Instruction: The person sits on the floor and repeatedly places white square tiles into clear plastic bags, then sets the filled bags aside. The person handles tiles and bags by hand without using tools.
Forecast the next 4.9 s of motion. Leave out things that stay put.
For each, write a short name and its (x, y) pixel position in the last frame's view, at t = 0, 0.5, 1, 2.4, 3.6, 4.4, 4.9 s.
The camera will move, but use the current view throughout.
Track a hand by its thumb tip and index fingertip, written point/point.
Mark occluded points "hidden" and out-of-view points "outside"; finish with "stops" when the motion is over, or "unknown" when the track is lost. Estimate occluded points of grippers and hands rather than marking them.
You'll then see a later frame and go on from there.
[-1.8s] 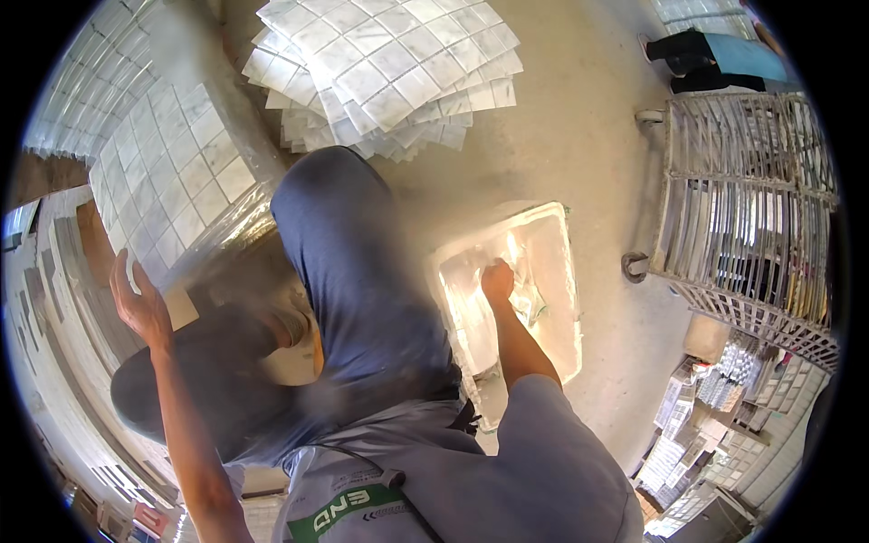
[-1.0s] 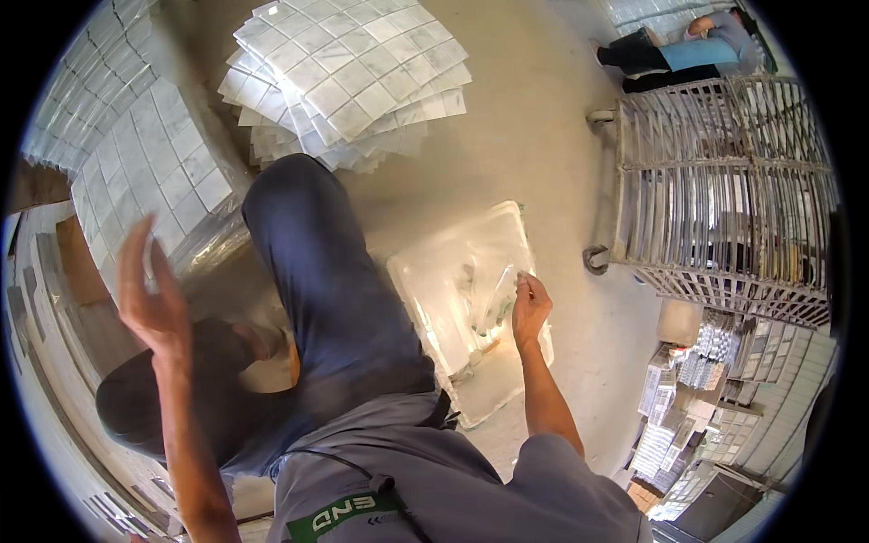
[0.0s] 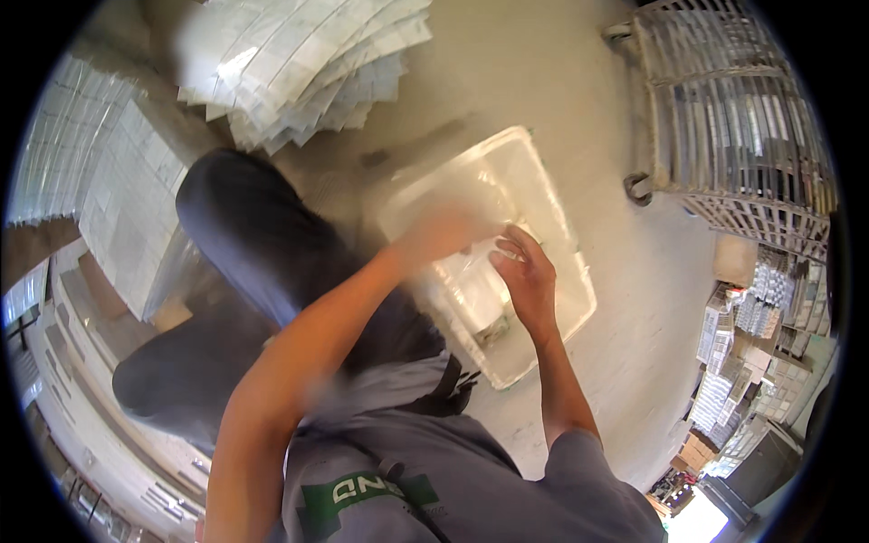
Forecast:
clear plastic sheet: (475, 271) (462, 246) (327, 88) (154, 263) (160, 296) (140, 239) (128, 227)
left hand: (502, 230)/(471, 242) (477, 197)/(454, 212) (225, 38)/(217, 67) (101, 278)/(108, 283) (126, 327)/(130, 335) (96, 246)/(104, 249) (84, 255)/(93, 253)
right hand: (499, 252)/(505, 233) (534, 244)/(522, 239) (514, 303)/(518, 308) (148, 148)/(154, 147) (145, 192)/(156, 186) (154, 107)/(164, 101) (137, 115)/(144, 114)

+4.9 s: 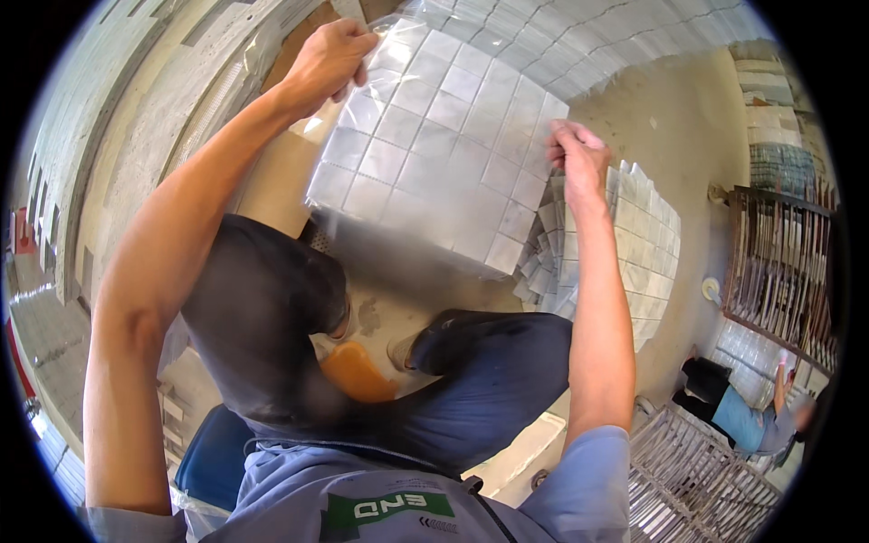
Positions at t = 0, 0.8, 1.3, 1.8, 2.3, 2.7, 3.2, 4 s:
white marble mosaic tile sheet: (646, 251) (646, 251) (646, 251) (646, 251) (614, 273) (631, 276) (653, 271) (786, 345)
left hand: (375, 41)/(370, 51) (401, 31)/(392, 40) (390, 24)/(368, 8) (440, 138)/(436, 124) (428, 137)/(426, 123) (430, 140)/(429, 125) (428, 134)/(428, 121) (431, 126)/(437, 122)
right hand: (558, 123)/(552, 125) (568, 107)/(572, 111) (559, 111)/(569, 115) (580, 116)/(588, 126) (675, 232)/(682, 236) (696, 236)/(699, 233) (707, 241)/(708, 235) unknown

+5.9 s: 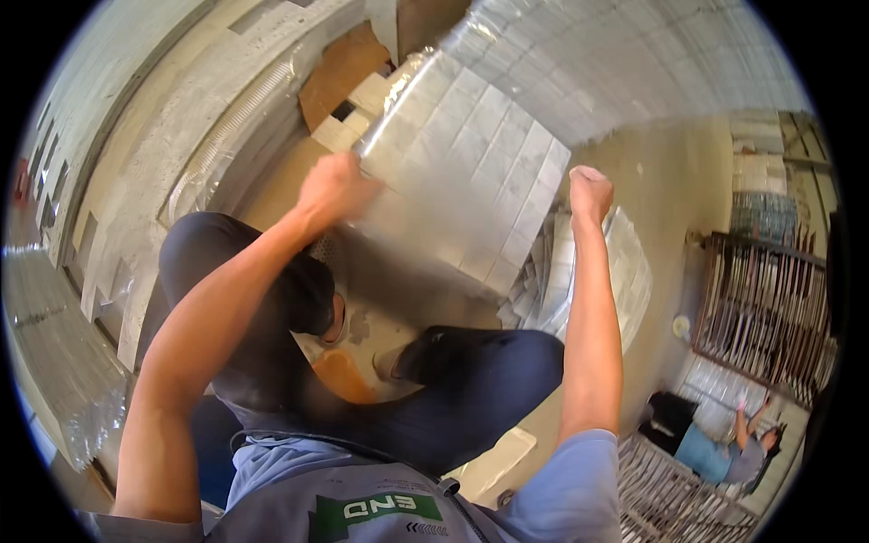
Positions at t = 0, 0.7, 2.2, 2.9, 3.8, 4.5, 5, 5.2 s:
clear plastic sheet: hidden hidden (444, 449) (617, 464) (497, 354) (392, 331) (419, 286) (436, 232)
left hand: (384, 181)/(368, 170) (391, 155)/(373, 125) (407, 150)/(417, 131) (583, 458)/(649, 387) (424, 307)/(426, 305) (377, 342)/(383, 330) (352, 212)/(353, 212) (397, 143)/(397, 143)
right hand: (581, 179)/(583, 177) (518, 206)/(526, 210) (470, 466)/(470, 464) (575, 502)/(591, 515) (559, 404)/(606, 353) (447, 396)/(458, 372) (503, 316)/(515, 287) (526, 252)/(531, 234)

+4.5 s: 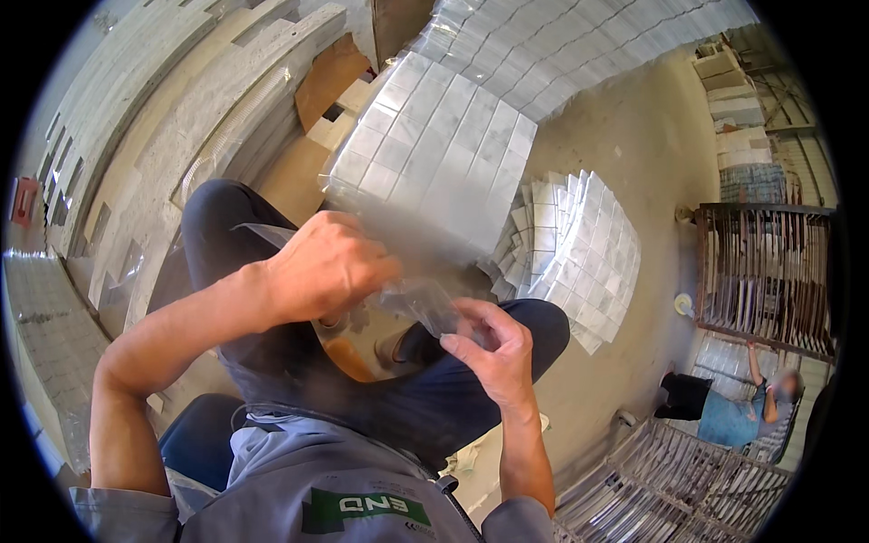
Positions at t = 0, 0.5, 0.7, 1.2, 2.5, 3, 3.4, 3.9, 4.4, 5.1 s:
clear plastic sheet: (387, 282) (409, 244) (419, 198) (428, 163) (435, 159) stops
white marble mosaic tile sheet: (597, 258) (597, 258) (597, 258) (597, 258) (597, 258) (583, 274) (595, 278) (645, 278) (673, 259) (687, 248)
left hand: (373, 288)/(379, 272) (341, 178)/(343, 179) (377, 121)/(377, 122) (413, 74)/(413, 75) (429, 135)/(437, 126) (424, 135)/(435, 125) (427, 138)/(437, 127) (434, 135)/(439, 135) (432, 145)/(446, 133) (435, 154)/(450, 142)
right hand: (448, 341)/(456, 316) (492, 265)/(499, 239) (506, 209)/(509, 197) (533, 168)/(533, 164) (610, 193)/(612, 195) (632, 249)/(639, 250) (647, 250)/(650, 249) (720, 291)/(718, 290) (810, 330)/(802, 306) (809, 304)/(797, 282)

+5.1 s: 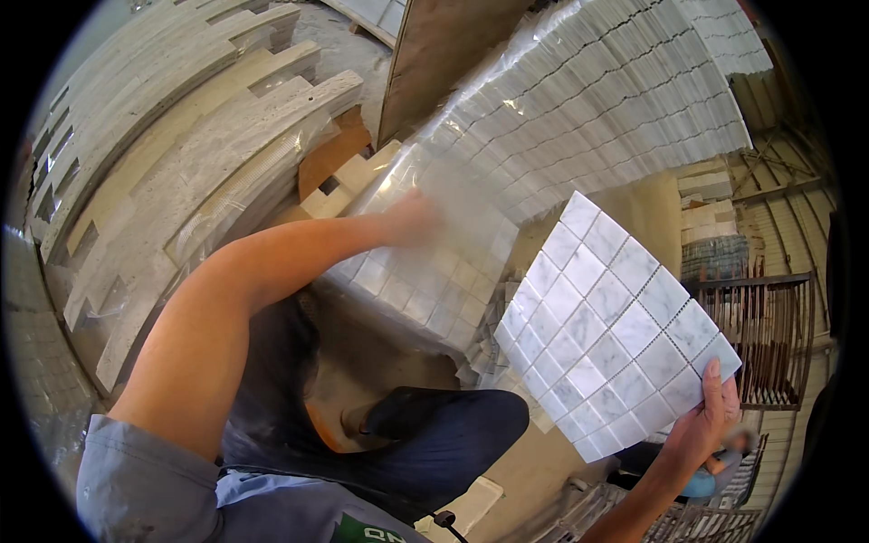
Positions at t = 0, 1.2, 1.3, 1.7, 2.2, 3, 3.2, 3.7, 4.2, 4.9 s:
white marble mosaic tile sheet: (611, 330) (605, 333) (600, 329) (608, 335) (595, 325) (569, 307) (488, 266) (451, 251) (441, 243) (435, 243)
left hand: (420, 237)/(434, 227) (421, 239)/(414, 169) (414, 226)/(404, 159) (418, 230)/(431, 188) (414, 229)/(426, 192) (458, 332)/(463, 322) (404, 290)/(407, 286) (381, 240)/(367, 228) (383, 232)/(370, 223) (363, 224)/(354, 197)

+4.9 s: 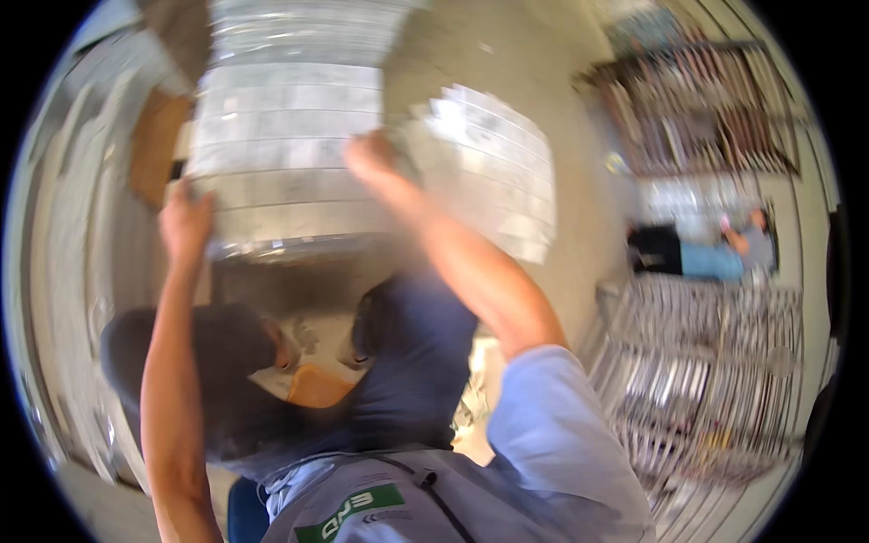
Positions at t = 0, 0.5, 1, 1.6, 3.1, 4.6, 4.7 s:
white marble mosaic tile sheet: (285, 152) (264, 141) (275, 150) stops
clear plastic sheet: hidden hidden hidden (410, 393) (440, 390) (490, 423) (510, 427)
left hand: (205, 195)/(183, 177) (181, 189)/(163, 173) (174, 181)/(160, 170) (171, 175)/(156, 168) (167, 181)/(159, 173) (469, 386)/(465, 387) (462, 393)/(458, 393)
right hand: (351, 138)/(376, 131) (318, 133)/(341, 119) (519, 226)/(521, 197) (431, 369)/(434, 370) (462, 389)/(459, 388) (549, 451)/(547, 450) (596, 466)/(588, 465)

